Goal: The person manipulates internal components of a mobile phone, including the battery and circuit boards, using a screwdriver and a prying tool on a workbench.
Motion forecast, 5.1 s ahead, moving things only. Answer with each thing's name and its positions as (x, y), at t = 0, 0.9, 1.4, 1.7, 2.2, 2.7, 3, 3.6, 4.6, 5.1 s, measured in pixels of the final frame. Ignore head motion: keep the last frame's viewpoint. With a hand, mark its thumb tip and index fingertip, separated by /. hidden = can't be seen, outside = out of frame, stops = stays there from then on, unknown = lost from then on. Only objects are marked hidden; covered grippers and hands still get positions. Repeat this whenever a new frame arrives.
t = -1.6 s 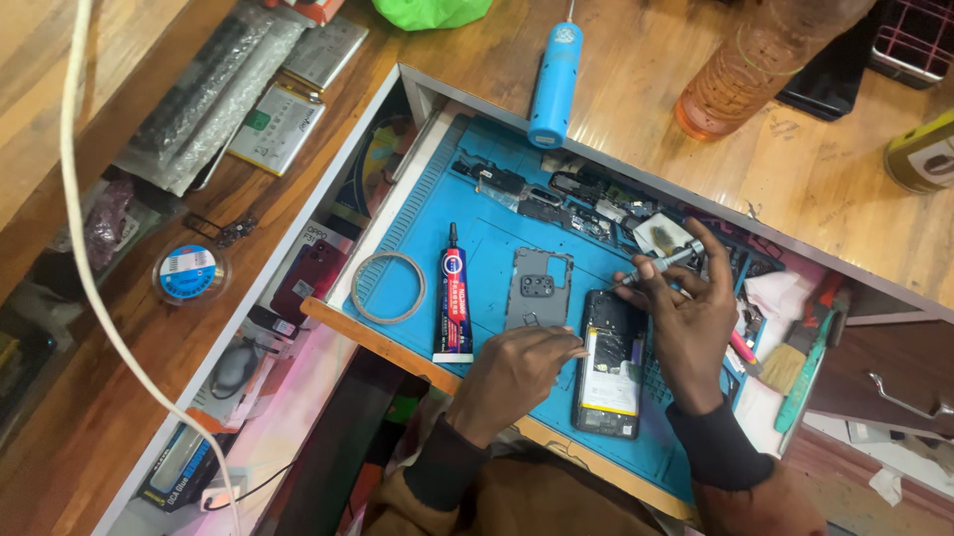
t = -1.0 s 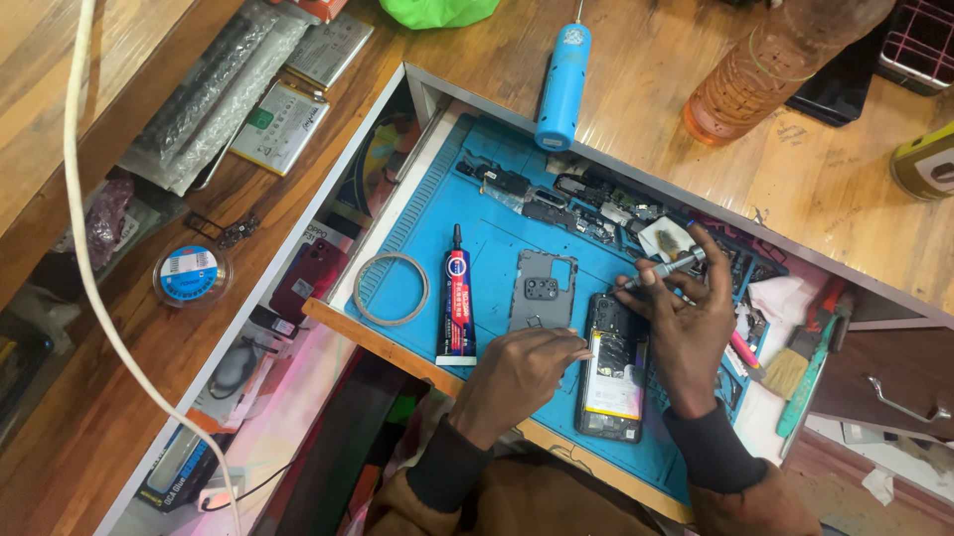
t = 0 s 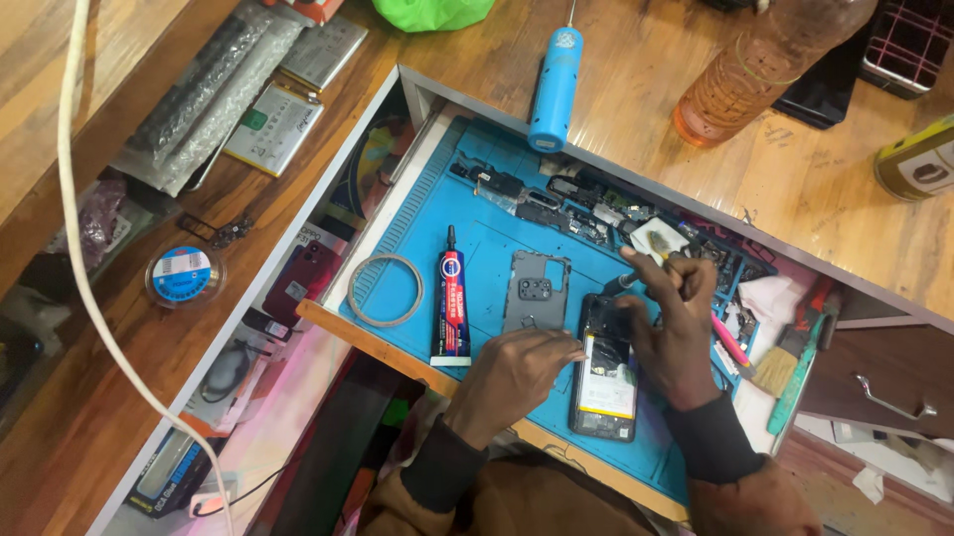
small silver-grey precision screwdriver: (626, 280) (610, 285) (655, 272) (637, 322) (629, 323) (657, 279) (653, 278) (642, 279) (644, 280) (606, 299)
right hand: (624, 301)/(630, 256) (619, 295)/(600, 262) (632, 282)/(678, 228) (630, 325)/(674, 272) (622, 329)/(662, 274) (643, 281)/(685, 236) (630, 283)/(672, 237) (621, 288)/(666, 238) (623, 289)/(667, 239) (611, 314)/(603, 273)

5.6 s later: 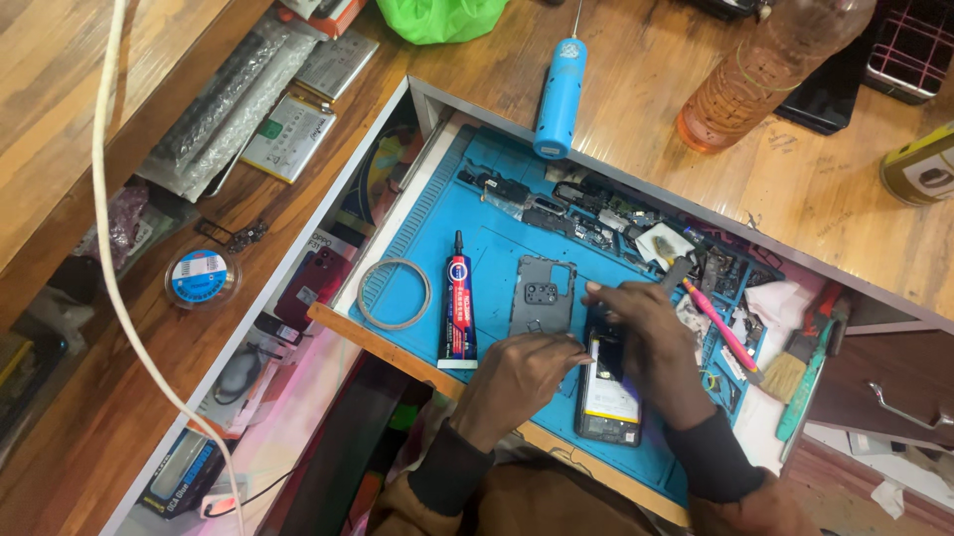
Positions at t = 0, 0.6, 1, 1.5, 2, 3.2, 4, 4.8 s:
small silver-grey precision screwdriver: (604, 308) (617, 300) (649, 305) (633, 325) (638, 324) (698, 295) (694, 293) (679, 309)
left hand: (584, 361)/(577, 350) (585, 366)/(578, 350) (583, 364)/(582, 348) (587, 364)/(581, 347) (585, 367)/(577, 353) (579, 364)/(580, 350) (572, 350)/(580, 342) (513, 306)/(517, 300)
right hand: (629, 315)/(597, 283) (616, 316)/(612, 276) (642, 313)/(678, 261) (626, 332)/(661, 278) (632, 330)/(669, 277) (691, 292)/(734, 260) (674, 300)/(727, 256) (653, 313)/(680, 267)

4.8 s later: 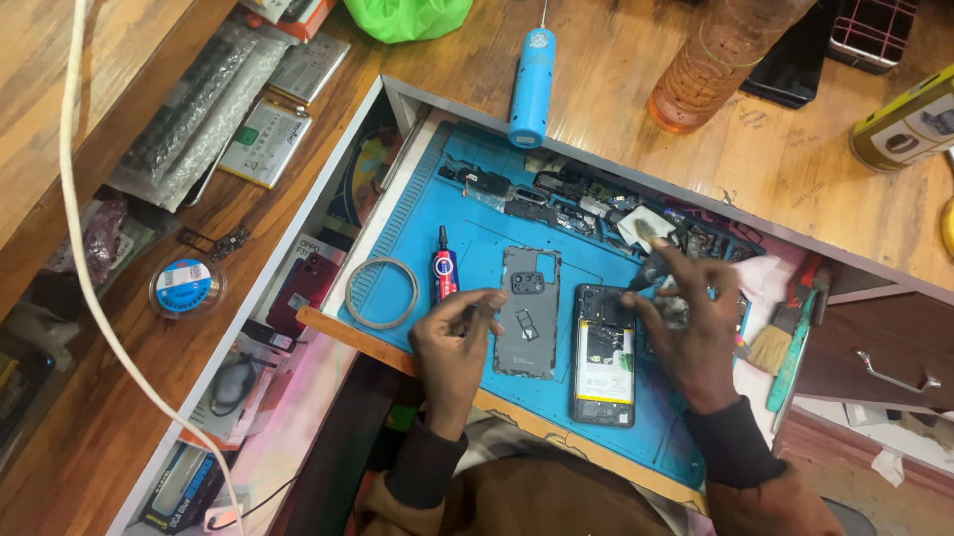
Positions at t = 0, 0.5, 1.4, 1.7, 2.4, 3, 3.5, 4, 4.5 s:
small silver-grey precision screwdriver: (662, 290) (657, 283) (670, 287) (655, 333) (656, 334) (655, 335) (655, 337) (660, 338) (702, 390)
left hand: (498, 296)/(502, 292) (580, 356)/(577, 356) (595, 358)/(597, 351) (598, 363)/(592, 350) (594, 364)/(591, 352) (597, 363)/(593, 354) (597, 366)/(591, 351) (590, 364)/(592, 351) (596, 384)/(607, 374)
right hand: (638, 297)/(660, 249) (641, 288)/(652, 241) (646, 300)/(700, 248) (637, 339)/(690, 285) (639, 342)/(693, 289) (638, 343)/(694, 289) (638, 344)/(694, 291) (644, 345)/(697, 293) (685, 394)/(737, 348)

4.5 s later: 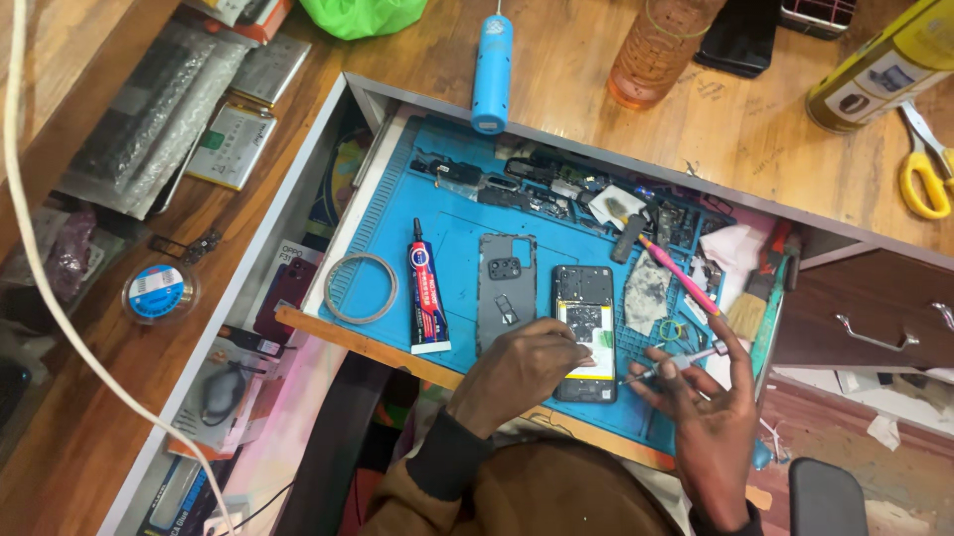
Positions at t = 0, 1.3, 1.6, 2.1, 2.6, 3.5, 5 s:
small silver-grey precision screwdriver: (680, 362) (671, 357) (676, 357) (673, 354) (672, 355) (670, 357) (629, 379)
left hand: (577, 364)/(587, 353) (606, 391)/(600, 388) (595, 390)/(589, 391) (588, 396)/(590, 395) (595, 407)/(603, 395) (607, 402)/(605, 390) (589, 396)/(585, 391)
right hand: (663, 367)/(712, 319) (655, 367)/(700, 312) (658, 365)/(708, 314) (656, 364)/(703, 311) (656, 364)/(703, 312) (647, 369)/(688, 319) (643, 401)/(641, 368)

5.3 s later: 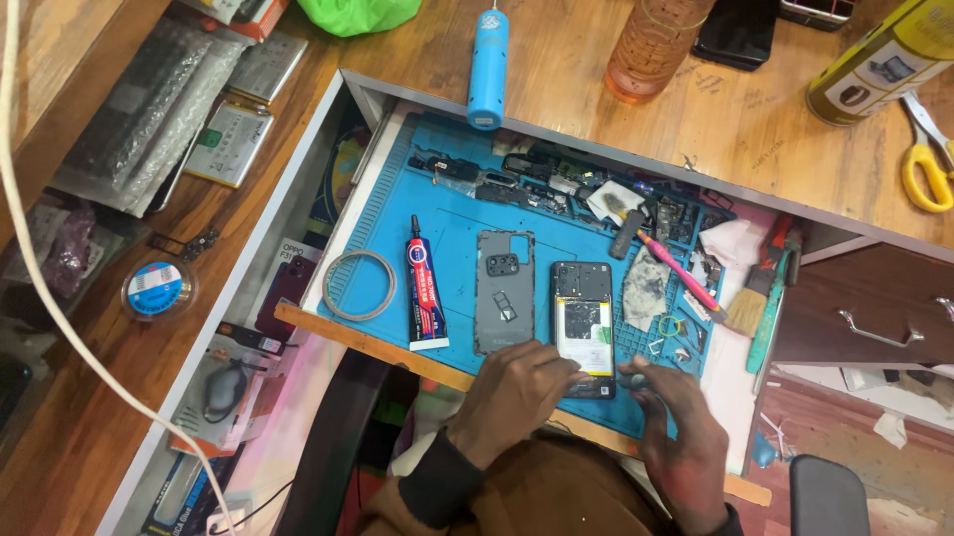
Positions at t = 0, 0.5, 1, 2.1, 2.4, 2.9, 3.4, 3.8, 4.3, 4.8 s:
small silver-grey precision screwdriver: (635, 378) (638, 376) (636, 374) (672, 350) (669, 348) (666, 346) (670, 341) stops
opened phone with exposed battery: (583, 331) (583, 331) (583, 331) (583, 331) (580, 321) (582, 305) stops
left hand: (581, 382)/(571, 374) (579, 370)/(580, 362) (579, 368)/(577, 362) (579, 410)/(583, 411) (577, 389)/(581, 387) (600, 367)/(599, 358) (594, 339)/(602, 339) (602, 335)/(610, 342) stops
right hand: (638, 396)/(638, 360) (643, 391)/(646, 351) (644, 388)/(644, 349) (658, 356)/(714, 305) (657, 354)/(712, 304) (651, 350)/(703, 309) (661, 344)/(716, 306) stops

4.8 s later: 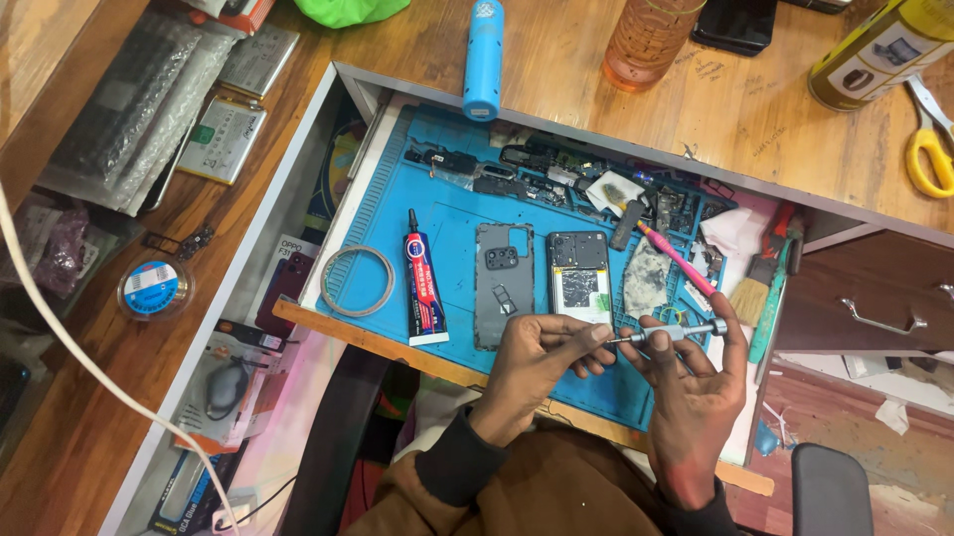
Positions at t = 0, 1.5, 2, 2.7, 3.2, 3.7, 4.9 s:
small silver-grey precision screwdriver: (669, 333) (650, 330) (650, 328) (653, 328) (636, 339) (619, 351) (612, 348)
left hand: (599, 331)/(608, 338) (575, 350)/(568, 346) (576, 353)/(571, 349) (590, 378)/(585, 367) (587, 372)/(582, 364) (586, 373)/(581, 365) (566, 369)/(555, 360)
right hand: (658, 334)/(714, 295) (638, 333)/(677, 291) (635, 333)/(687, 281) (638, 339)/(690, 284) (623, 359)/(612, 329) (629, 365)/(620, 334) (611, 357)/(623, 315)

